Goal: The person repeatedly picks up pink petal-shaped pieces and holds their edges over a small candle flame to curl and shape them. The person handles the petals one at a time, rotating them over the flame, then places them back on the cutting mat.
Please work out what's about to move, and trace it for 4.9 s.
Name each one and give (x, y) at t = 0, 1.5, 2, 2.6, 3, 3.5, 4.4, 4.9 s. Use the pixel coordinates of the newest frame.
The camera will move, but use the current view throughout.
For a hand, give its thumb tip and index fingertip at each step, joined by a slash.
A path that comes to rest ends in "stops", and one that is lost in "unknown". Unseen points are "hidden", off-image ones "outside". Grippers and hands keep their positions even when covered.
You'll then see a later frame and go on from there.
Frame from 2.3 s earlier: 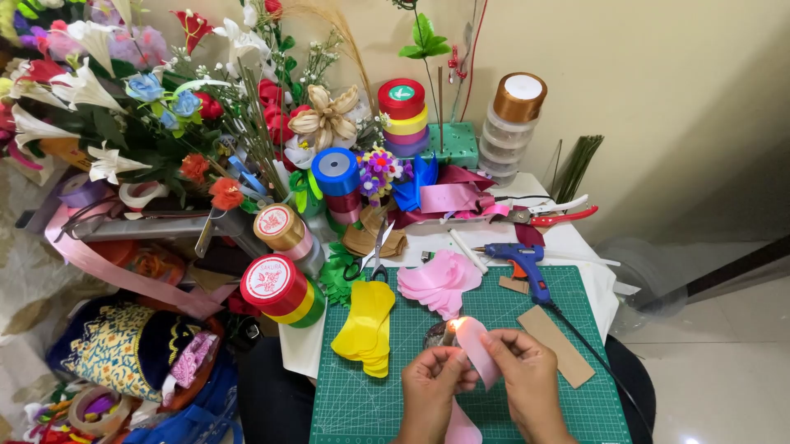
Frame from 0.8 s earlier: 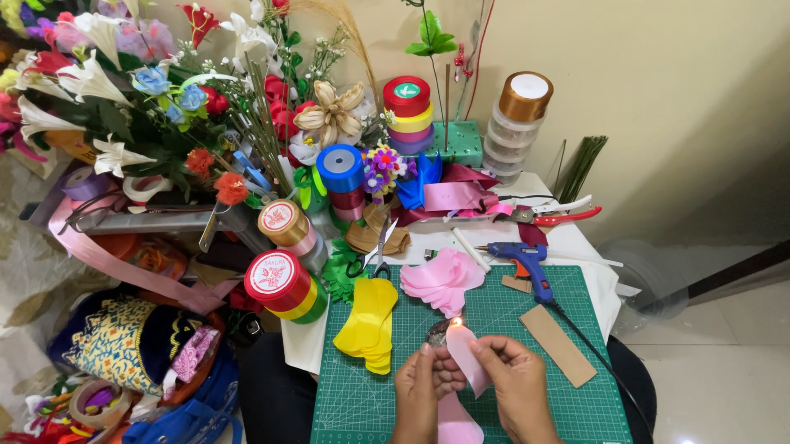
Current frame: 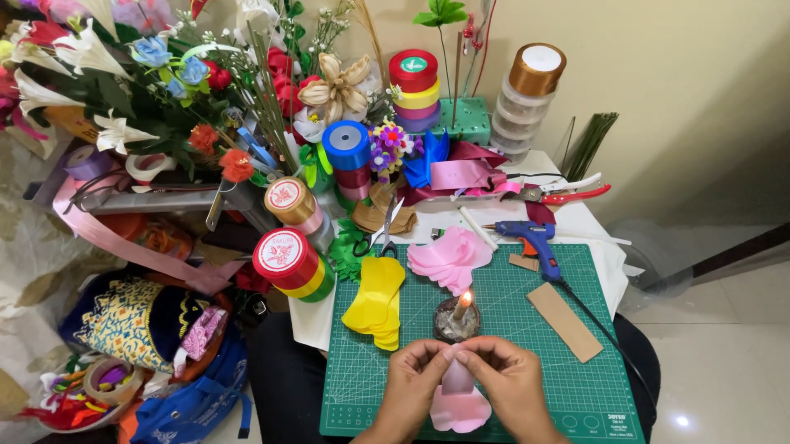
pink ribbon petal: (457, 371) (456, 366) (460, 369) (456, 368) (454, 369) (450, 353) (459, 336) (460, 331)
left hand: (454, 349)/(456, 356) (448, 375)/(452, 365) (461, 351)/(463, 355) (462, 359)/(459, 366) (460, 370)/(456, 376) (438, 359)/(440, 349) (451, 329)/(449, 333) (450, 322)/(449, 330)
right hand: (460, 355)/(458, 349) (471, 365)/(482, 334) (468, 365)/(466, 364) (465, 367)/(467, 369) (463, 384)/(462, 377) (484, 370)/(487, 361) (466, 325)/(464, 326) (464, 316)/(462, 321)

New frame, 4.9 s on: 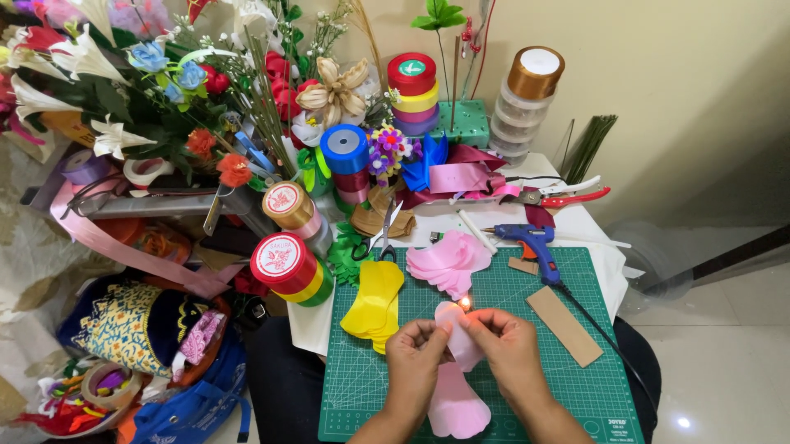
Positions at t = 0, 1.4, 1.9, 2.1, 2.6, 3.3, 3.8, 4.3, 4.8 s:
pink ribbon petal: (459, 335) (473, 339) (479, 335) (483, 331) (482, 323) (478, 333) (471, 335) (456, 348) (459, 368)
left hand: (448, 326)/(448, 334) (466, 329)/(462, 339) (473, 333)/(470, 337) (476, 335)/(473, 335) (476, 331)/(475, 328) (469, 335)/(469, 332) (463, 336)/(460, 335) (451, 336)/(452, 337) (458, 349)/(460, 354)
right hand: (463, 320)/(461, 325) (480, 324)/(479, 325) (486, 322)/(485, 322) (491, 317)/(490, 317) (493, 310)/(493, 307) (486, 324)/(485, 322) (477, 325)/(476, 323) (464, 344)/(462, 335) (461, 353)/(460, 352)

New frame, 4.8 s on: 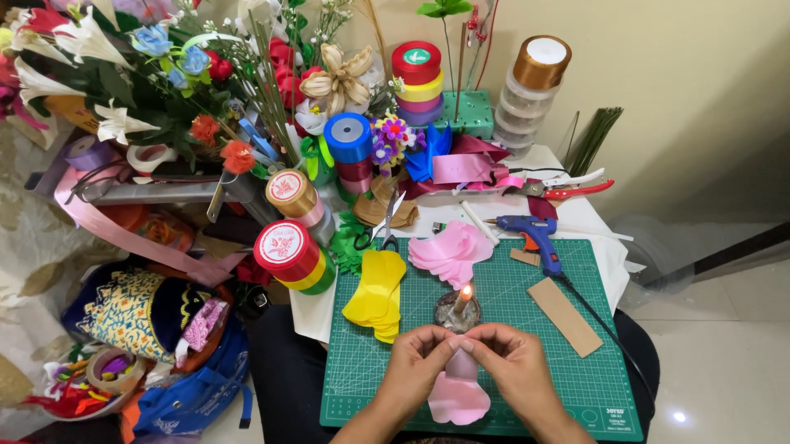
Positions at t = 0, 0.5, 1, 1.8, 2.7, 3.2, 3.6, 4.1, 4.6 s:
pink ribbon petal: (460, 358) (456, 372) (450, 372) (413, 256) hidden hidden hidden hidden hidden
pink ribbon petal: hidden hidden hidden hidden (449, 378) (449, 367) (432, 367) (454, 350) (462, 327)
small stack of flat pink petals: (458, 398) (458, 398) (458, 398) (458, 398) (454, 380) (455, 370) (442, 368) (466, 387) (466, 387)
left hand: (460, 339)/(462, 344) (460, 350)/(456, 356) (449, 356)/(456, 349) (397, 265)/(403, 259) (414, 352)/(412, 334) (430, 352)/(422, 328) (417, 356)/(408, 328) (449, 348)/(440, 345) (448, 322)/(450, 326)
right hand: (462, 342)/(461, 342) (459, 363)/(457, 356) (461, 366)/(464, 361) (500, 384)/(501, 369) (458, 374)/(465, 355) (436, 397)/(451, 364) (444, 378)/(441, 372) (465, 362)/(461, 355) (468, 316)/(464, 320)

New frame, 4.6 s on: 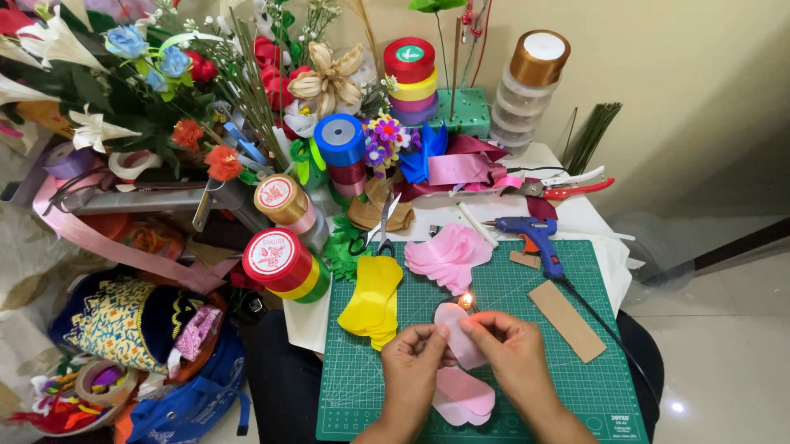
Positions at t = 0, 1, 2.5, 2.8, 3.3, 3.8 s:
pink ribbon petal: (459, 335) (471, 333) (488, 324) (488, 320) (483, 334) (459, 349)
left hand: (445, 330)/(448, 334) (458, 326)/(460, 335) (476, 322)/(478, 326) (476, 324)/(477, 320) (476, 341)/(473, 339) (453, 342)/(454, 340)
right hand: (465, 324)/(461, 328) (476, 324)/(475, 326) (493, 315)/(492, 315) (495, 310)/(493, 310) (489, 324)/(488, 324) (467, 346)/(465, 337)

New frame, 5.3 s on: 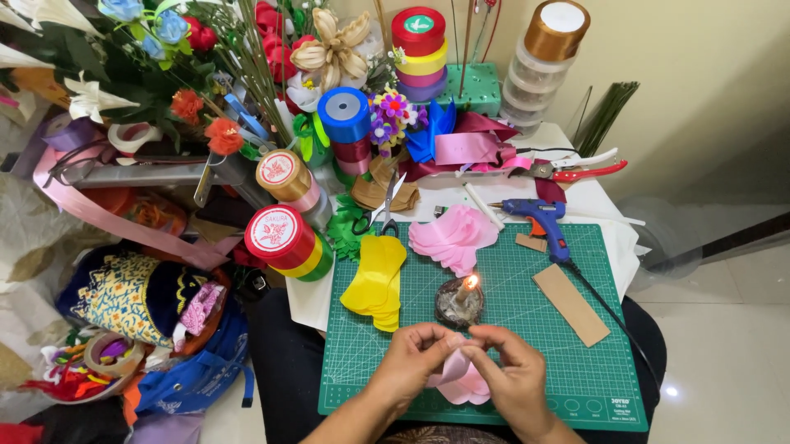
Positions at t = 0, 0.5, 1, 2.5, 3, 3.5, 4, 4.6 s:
pink ribbon petal: (452, 364) (461, 357) (470, 338) (476, 315) (485, 316) (493, 309) (494, 304) (492, 310)
left hand: (461, 338)/(460, 346) (446, 355)/(445, 358) (466, 341)/(461, 330) (470, 312)/(465, 312) (480, 312)/(475, 313) (486, 311)/(480, 304) (490, 312)/(484, 307) (488, 317)/(482, 311)
right hand: (466, 351)/(472, 331) (482, 356)/(488, 329) (487, 345)/(485, 344) (480, 302)/(480, 305) (490, 303)/(490, 306) (498, 297)/(499, 297) (500, 290)/(500, 289) (497, 297)/(497, 295)

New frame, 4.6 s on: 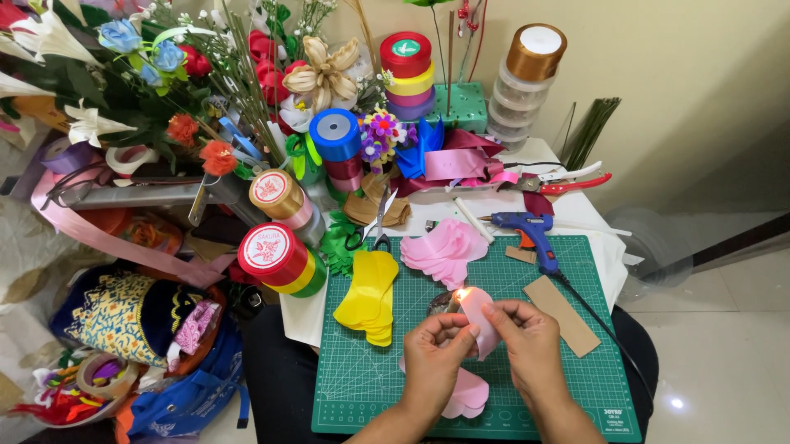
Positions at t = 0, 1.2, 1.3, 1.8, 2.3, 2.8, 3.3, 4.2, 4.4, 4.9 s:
pink ribbon petal: (480, 322) (450, 363) (448, 367) (440, 392) (436, 399) (429, 378) (403, 287) hidden hidden hidden
pink ribbon petal: hidden hidden hidden hidden hidden hidden hidden (449, 380) (447, 380) (439, 361)
small stack of flat pink petals: (462, 392) (462, 392) (462, 392) (462, 392) (462, 392) (462, 392) (444, 384) (453, 386) (452, 385) (448, 402)
left hand: (476, 328)/(470, 323) (444, 350)/(442, 357) (442, 350)/(444, 356) (443, 354)/(442, 366) (436, 362)/(436, 373) (441, 389)/(442, 378) (386, 306)/(390, 297) (386, 285)/(393, 273) (394, 342)/(393, 325) (436, 357)/(435, 368)
right hand: (486, 308)/(486, 307) (457, 346)/(454, 338) (454, 349)/(453, 347) (444, 377)/(444, 367) (442, 378)/(444, 374) (447, 376)/(445, 354) (472, 381)/(468, 363) (471, 372)/(474, 376) (476, 368)/(472, 368) (453, 401)/(459, 393)

